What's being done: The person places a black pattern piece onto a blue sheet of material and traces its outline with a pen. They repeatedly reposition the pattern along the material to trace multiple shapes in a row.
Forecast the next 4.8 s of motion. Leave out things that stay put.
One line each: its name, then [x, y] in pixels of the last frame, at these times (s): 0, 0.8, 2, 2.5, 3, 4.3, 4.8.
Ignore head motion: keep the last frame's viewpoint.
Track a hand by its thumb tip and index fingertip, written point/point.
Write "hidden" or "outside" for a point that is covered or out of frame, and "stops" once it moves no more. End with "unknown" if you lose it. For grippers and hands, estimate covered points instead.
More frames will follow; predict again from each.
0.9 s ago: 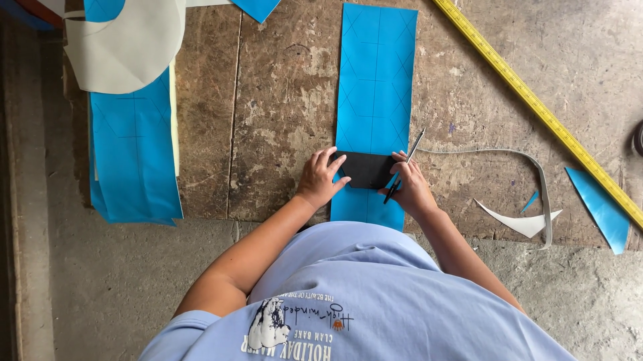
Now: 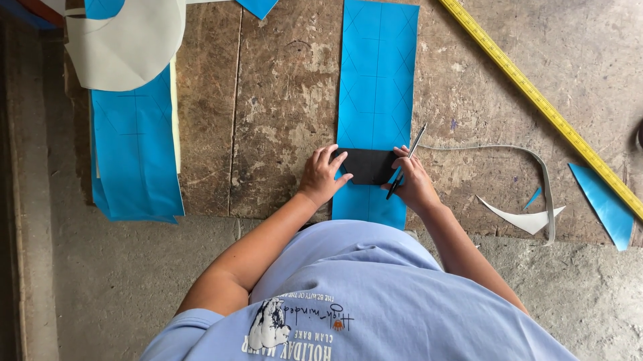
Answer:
black trapezoid pattern piece: [367, 166] [373, 165] [386, 157] [377, 163] [375, 165] [373, 180] [378, 152]
black and silver pen: [406, 161] [407, 161] [356, 177] [373, 196] [429, 195] [401, 178] [418, 159]
left hand: [351, 175]/[345, 154] [354, 168]/[350, 158] [357, 160]/[374, 159] [354, 159]/[373, 159] [353, 161]/[372, 160] [360, 142]/[361, 127] [364, 125]/[363, 110]
right hand: [380, 188]/[395, 166] [381, 186]/[394, 165] [345, 172]/[340, 165] [365, 193]/[358, 188] [422, 191]/[410, 186] [383, 207]/[392, 182] [391, 173]/[407, 160]

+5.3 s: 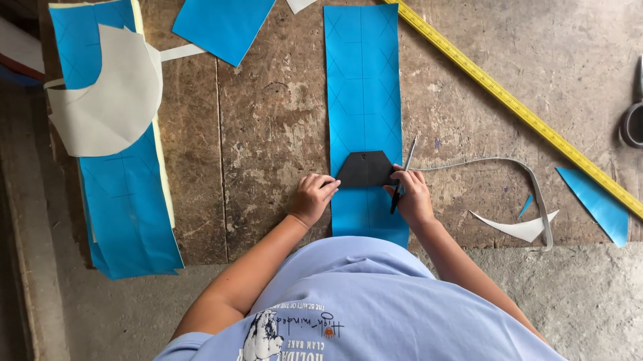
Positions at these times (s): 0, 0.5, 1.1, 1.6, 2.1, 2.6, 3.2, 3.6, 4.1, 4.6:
black trapezoid pattern piece: [366, 169] [366, 169] [365, 169] [367, 168] [366, 165] [365, 163] [344, 173] [367, 166] [455, 160] [455, 186]
black and silver pen: [404, 173] [403, 175] [403, 177] [402, 175] [424, 175] [422, 182] [349, 153] [387, 141] [484, 172] [484, 197]
long blue sheet with traced outlines: [365, 120] [365, 120] [365, 120] [365, 120] [365, 120] [365, 120] [365, 120] [365, 120] [366, 123] [318, 91]
left hand: [337, 189]/[339, 183] [336, 187]/[339, 183] [336, 188]/[339, 184] [353, 189]/[357, 178] [382, 198]/[383, 176] [383, 196]/[382, 174] [383, 192]/[378, 179] [362, 173]/[359, 173] [337, 129]/[326, 122] [274, 89]/[274, 80]
right hand: [383, 186]/[394, 176] [383, 185]/[393, 177] [383, 185]/[392, 178] [382, 184]/[392, 177] [417, 164]/[412, 154] [412, 169]/[406, 175] [338, 159]/[341, 163] [378, 138]/[372, 136] [445, 176]/[475, 165] [445, 198]/[476, 189]

